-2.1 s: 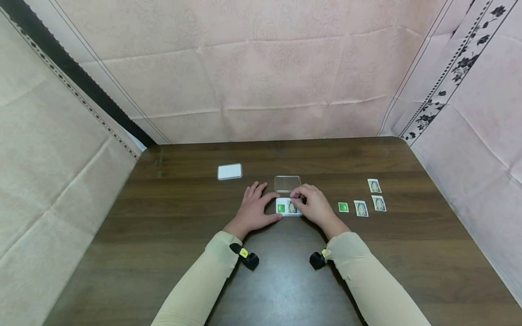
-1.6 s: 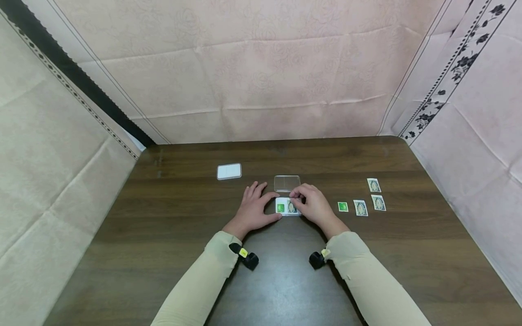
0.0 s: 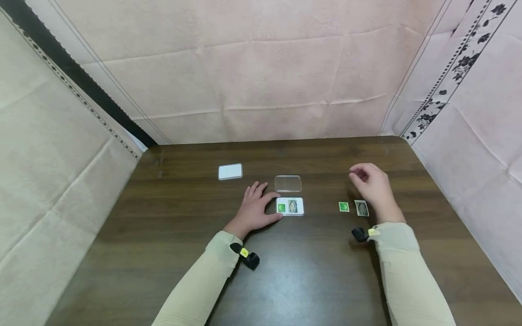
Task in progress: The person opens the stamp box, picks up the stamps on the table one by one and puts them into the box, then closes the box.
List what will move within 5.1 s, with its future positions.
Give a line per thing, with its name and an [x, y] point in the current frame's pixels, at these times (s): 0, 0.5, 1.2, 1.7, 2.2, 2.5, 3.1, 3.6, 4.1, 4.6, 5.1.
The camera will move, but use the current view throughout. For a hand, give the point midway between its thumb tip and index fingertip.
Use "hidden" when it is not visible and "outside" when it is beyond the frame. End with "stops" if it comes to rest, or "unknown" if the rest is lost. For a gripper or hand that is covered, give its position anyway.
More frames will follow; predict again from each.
white illustrated stamp: [374, 185] [374, 185] [374, 184] [375, 184] [375, 184] [376, 184] [377, 185] [375, 180] [357, 182] [332, 185] [315, 189]
right hand: [349, 173] [378, 178] [374, 182] [374, 181] [374, 183] [374, 183] [378, 179] [379, 174] [360, 176] [335, 179] [315, 183]

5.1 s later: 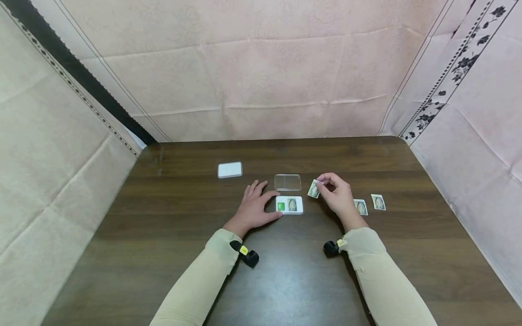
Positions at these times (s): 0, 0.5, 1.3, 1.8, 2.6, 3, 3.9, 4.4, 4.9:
white illustrated stamp: [315, 188] [303, 195] [297, 201] stops
right hand: [315, 182] [302, 188] [296, 195] [296, 196] [294, 197] stops

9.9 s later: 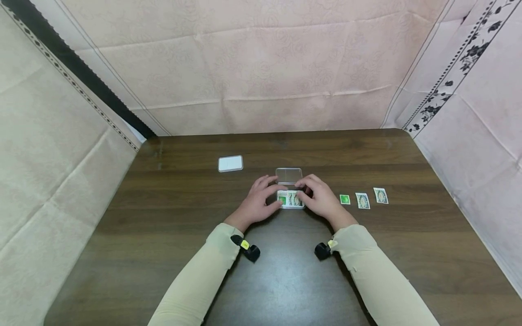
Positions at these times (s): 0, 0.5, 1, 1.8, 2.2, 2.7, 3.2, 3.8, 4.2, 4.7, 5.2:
clear plastic lid: [289, 176] [289, 176] [289, 176] [289, 178] [289, 178] [291, 186] [290, 193] [291, 199] stops
left hand: [283, 195] [271, 175] [276, 174] [278, 176] [278, 177] [279, 184] [279, 192] [279, 197] stops
right hand: [295, 190] [299, 174] [297, 174] [295, 176] [296, 178] [296, 185] [296, 193] [297, 198] stops

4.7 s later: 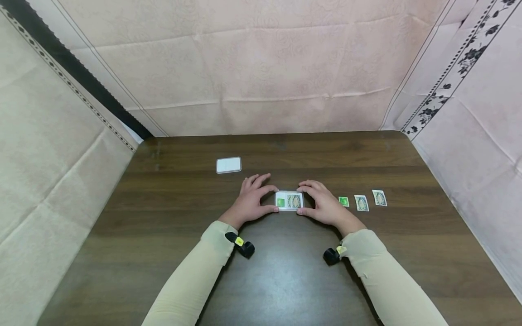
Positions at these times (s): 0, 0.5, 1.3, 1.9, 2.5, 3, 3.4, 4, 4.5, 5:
white stamp box base: [290, 202] [290, 202] [290, 202] [290, 202] [289, 201] [289, 200] [303, 189] [339, 170] [359, 166] [359, 167]
clear plastic lid: [290, 200] [289, 200] [289, 200] [289, 200] [289, 200] [289, 200] [303, 188] [339, 169] [359, 166] [359, 166]
left hand: [277, 200] [277, 199] [277, 199] [277, 200] [276, 199] [273, 195] [273, 194] [273, 194] [273, 194] [248, 173]
right hand: [295, 200] [295, 200] [295, 200] [295, 199] [284, 202] [282, 208] [294, 196] [327, 178] [345, 173] [345, 167]

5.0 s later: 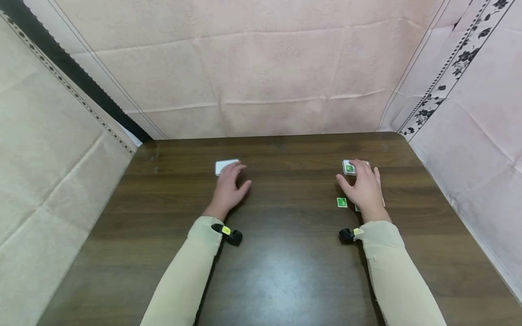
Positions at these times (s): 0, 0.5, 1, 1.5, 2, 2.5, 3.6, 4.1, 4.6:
white stamp box base: [227, 167] [227, 167] [229, 167] [233, 171] [246, 182] [266, 192] [287, 202] stops
clear plastic lid: [227, 167] [227, 167] [229, 166] [233, 171] [246, 182] [267, 192] [288, 202] [287, 201] [286, 193]
left hand: [247, 175] [221, 165] [223, 168] [227, 174] [240, 182] [260, 193] [279, 202] [279, 201] [277, 192]
right hand: [342, 168] [343, 168] [344, 169] [342, 169] [328, 174] [307, 184] [294, 203] [294, 202] [293, 193]

